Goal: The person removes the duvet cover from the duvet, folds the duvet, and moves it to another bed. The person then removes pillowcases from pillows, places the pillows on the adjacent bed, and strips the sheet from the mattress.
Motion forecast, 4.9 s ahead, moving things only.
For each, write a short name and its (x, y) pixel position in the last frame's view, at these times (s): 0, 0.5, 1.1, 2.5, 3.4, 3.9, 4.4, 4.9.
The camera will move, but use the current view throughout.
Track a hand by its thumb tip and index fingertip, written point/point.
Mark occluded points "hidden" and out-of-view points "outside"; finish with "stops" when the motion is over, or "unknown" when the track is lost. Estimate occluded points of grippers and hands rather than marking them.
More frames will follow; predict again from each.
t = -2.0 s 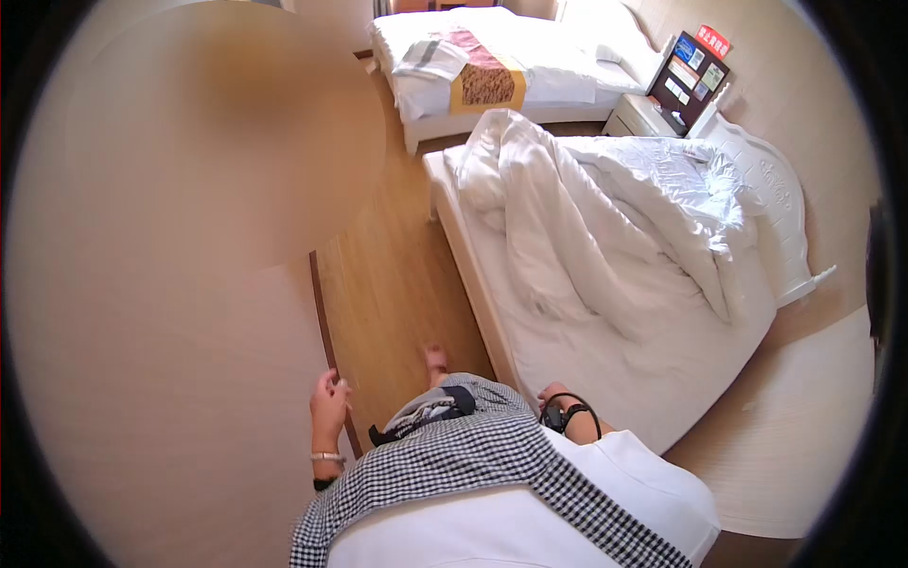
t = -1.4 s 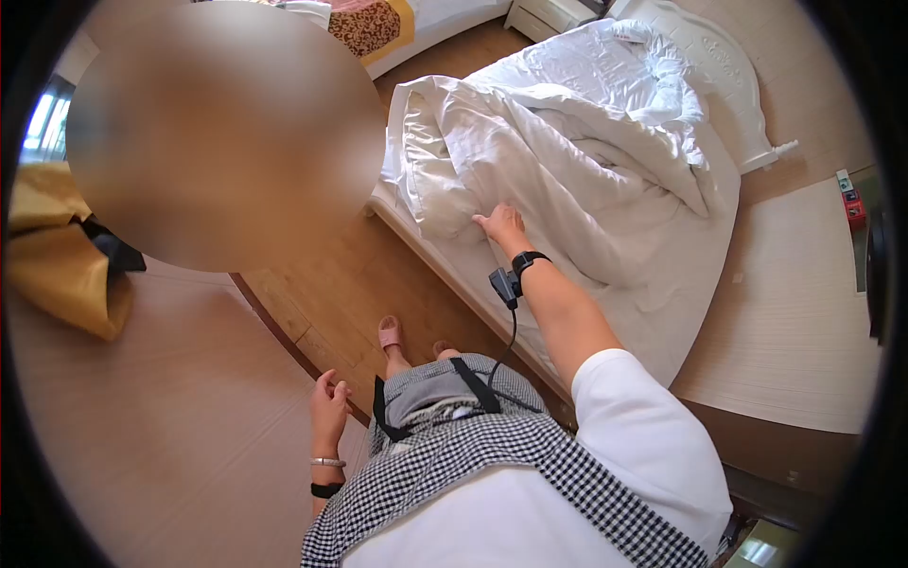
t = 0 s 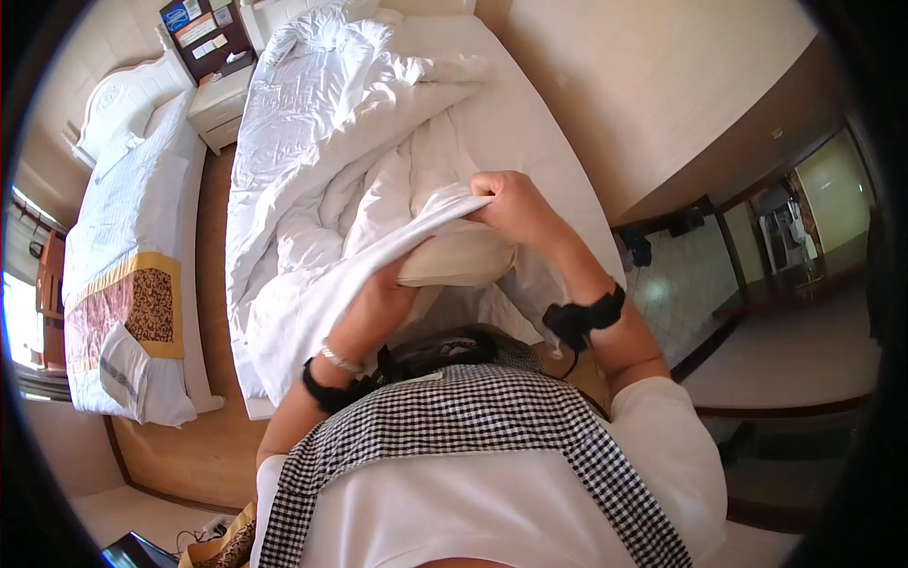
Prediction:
white quilted duvet: (426, 248) (368, 264) (392, 254) (466, 200) (427, 251) (396, 240) (414, 269) (463, 238)
white duvet cover: (390, 213) (391, 186) (435, 175) (337, 177) (345, 227) (347, 203) (357, 238) (396, 204)
left hand: (427, 268)/(432, 237) (310, 279)/(317, 245) (323, 231)/(316, 207) (282, 306)/(274, 298) (359, 353)/(347, 338) (233, 342)/(219, 340) (260, 358)/(259, 357) (384, 309)/(380, 306)
right hand: (459, 216)/(464, 211) (472, 259)/(480, 247) (577, 180)/(566, 165) (767, 139)/(765, 106) (465, 199)/(476, 190) (549, 152)/(551, 150) (612, 158)/(608, 146) (601, 176)/(601, 154)

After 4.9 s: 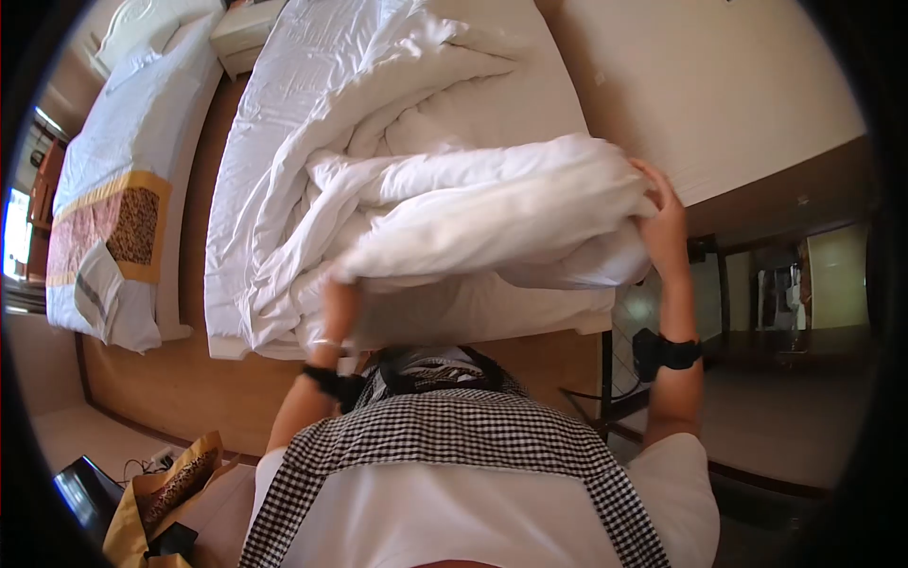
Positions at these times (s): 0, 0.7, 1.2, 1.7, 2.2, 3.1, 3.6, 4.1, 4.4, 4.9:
white quilted duvet: (461, 213) (421, 285) (414, 146) (446, 170) (474, 245) (309, 260) stops
white duvet cover: (397, 163) (403, 199) (413, 112) (429, 14) (434, 145) (458, 159) (410, 162) (342, 153) stops
left hand: (357, 277)/(353, 271) (312, 456)/(302, 448) (64, 184)/(58, 178) (153, 282)/(154, 269) (281, 314)/(280, 317) (364, 279)/(365, 266) (279, 141)/(276, 135) unknown
right hand: (629, 195)/(635, 171) (581, 440)/(581, 437) (755, 96)/(764, 96) (737, 215)/(739, 205) (619, 294)/(617, 295) (541, 206)/(553, 202) (502, 245)/(498, 243) unknown

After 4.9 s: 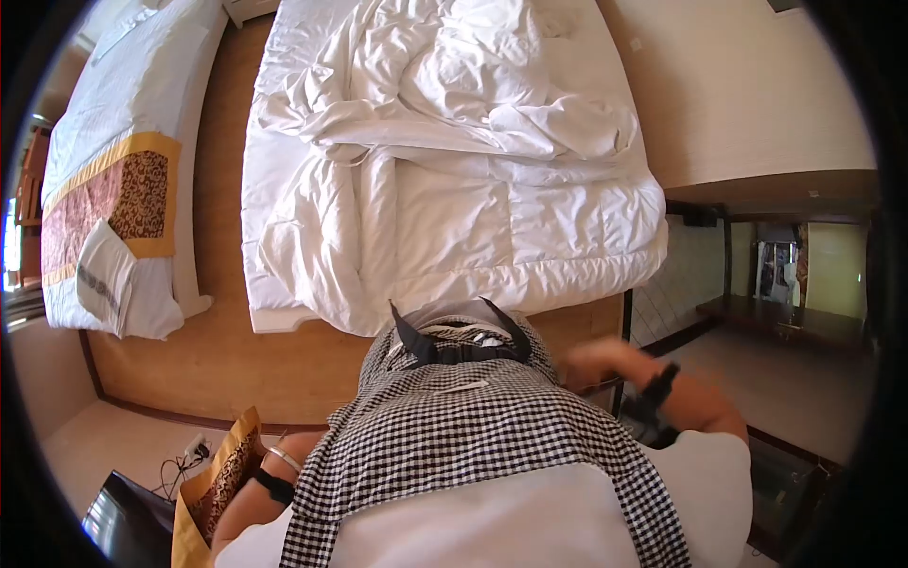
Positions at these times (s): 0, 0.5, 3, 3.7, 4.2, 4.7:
white quilted duvet: (454, 220) (454, 220) (454, 220) (454, 220) (366, 168) (435, 196)
white duvet cover: (454, 85) (454, 85) (454, 85) (454, 85) (412, 37) (452, 71)
left hand: (357, 447)/(366, 428) (357, 424)/(363, 412) (43, 232)/(49, 213) (324, 186)/(283, 173) (240, 300)/(226, 283) (348, 239)/(340, 226)
right hand: (565, 386)/(569, 384) (537, 437)/(539, 435) (354, 546)/(319, 544) (420, 178)/(415, 176) (418, 22)/(423, 31) (461, 114)/(469, 127)

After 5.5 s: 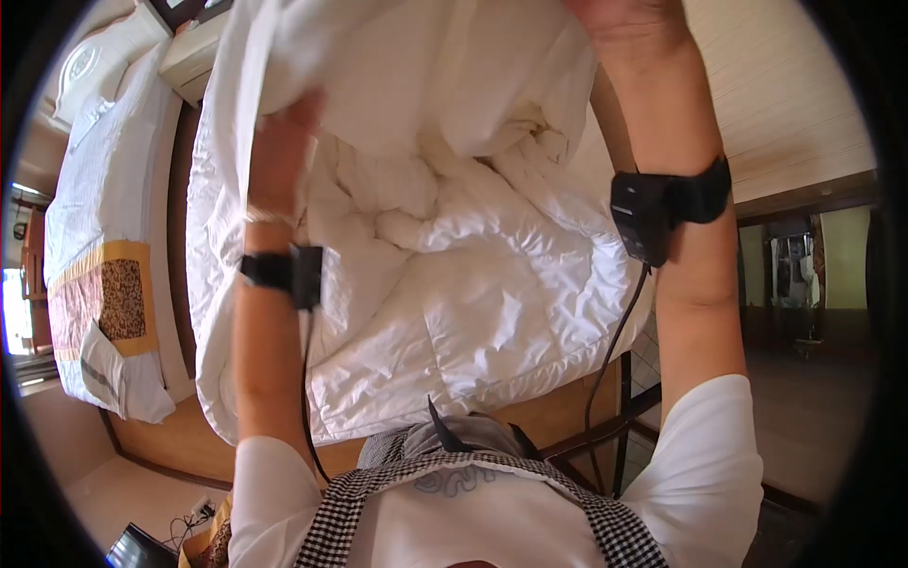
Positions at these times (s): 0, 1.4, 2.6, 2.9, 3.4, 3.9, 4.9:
white quilted duvet: (433, 284) (382, 275) (358, 296) (350, 313) (379, 302) (290, 340) (353, 322)
white duvet cover: (418, 71) (354, 118) (376, 102) (330, 163) (334, 176) (283, 136) (381, 214)
left hand: (285, 121)/(284, 90) (349, 382)/(348, 372) (284, 486)/(278, 458) (336, 386)/(305, 338) (387, 252)/(366, 227) (249, 424)/(230, 387) (263, 409)/(266, 394)
right hand: outside (467, 24)/(457, 41) (488, 27)/(495, 20) (399, 120)/(391, 111) (390, 245)/(391, 189) (384, 61)/(392, 27) (327, 246)/(346, 225)

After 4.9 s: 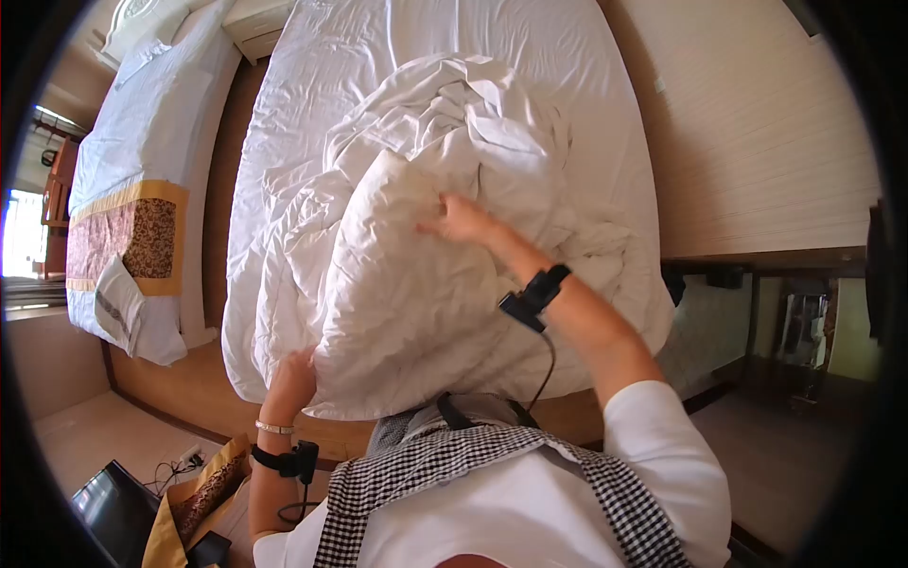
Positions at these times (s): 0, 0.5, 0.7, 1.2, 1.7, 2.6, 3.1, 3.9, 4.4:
white quilted duvet: (418, 291) (459, 342) (448, 348) (424, 421) (352, 466) (257, 461) (297, 412) (405, 365) (528, 418)
white duvet cover: (454, 128) (454, 128) (454, 128) (400, 266) (381, 297) (328, 270) (398, 174) (428, 200) (477, 215)
left hand: (308, 362)/(314, 348) (376, 394)/(355, 346) (379, 399)/(373, 380) (414, 408)/(405, 385) (176, 477)/(158, 442) (192, 505)/(186, 483) (179, 509)/(176, 495) (238, 398)/(198, 370) (508, 341)/(542, 310)
right hand: (411, 216)/(426, 201) (387, 486)/(394, 483) (453, 363)/(460, 362) (399, 435)/(412, 418) (454, 435)/(477, 399) (271, 394)/(296, 383) outside (473, 306)/(477, 303) (561, 410)/(564, 389)

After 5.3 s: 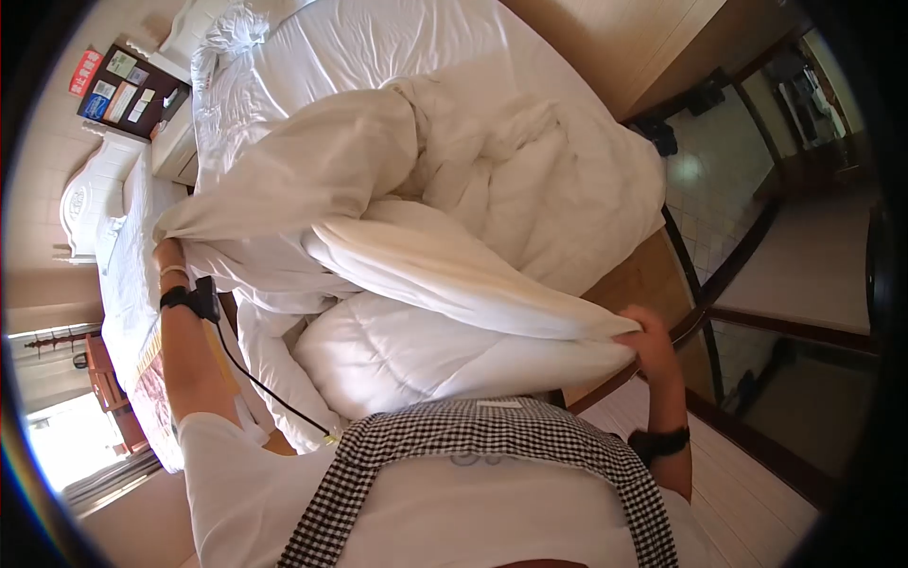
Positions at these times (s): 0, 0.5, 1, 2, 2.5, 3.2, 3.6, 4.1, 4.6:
white quilted duvet: (461, 298) (453, 273) (527, 219) (415, 322) (440, 277) (482, 135) (455, 160) (420, 217) (468, 292)
white duvet cover: (305, 185) (351, 181) (304, 186) (341, 158) stops
left hand: (176, 222)/(178, 222) (386, 209)/(387, 166) (198, 131)/(195, 120) (298, 384)/(302, 391) (299, 401)/(291, 395) (300, 362)/(322, 349) (252, 345)/(272, 328) (219, 441)/(218, 423) (295, 490)/(302, 488)
right hand: (606, 344)/(603, 330) (413, 241)/(430, 217) (665, 236)/(662, 217) (648, 219)/(662, 199) (428, 209)/(440, 197) outside (541, 9)/outside (425, 201)/(433, 190) (727, 344)/(736, 320)

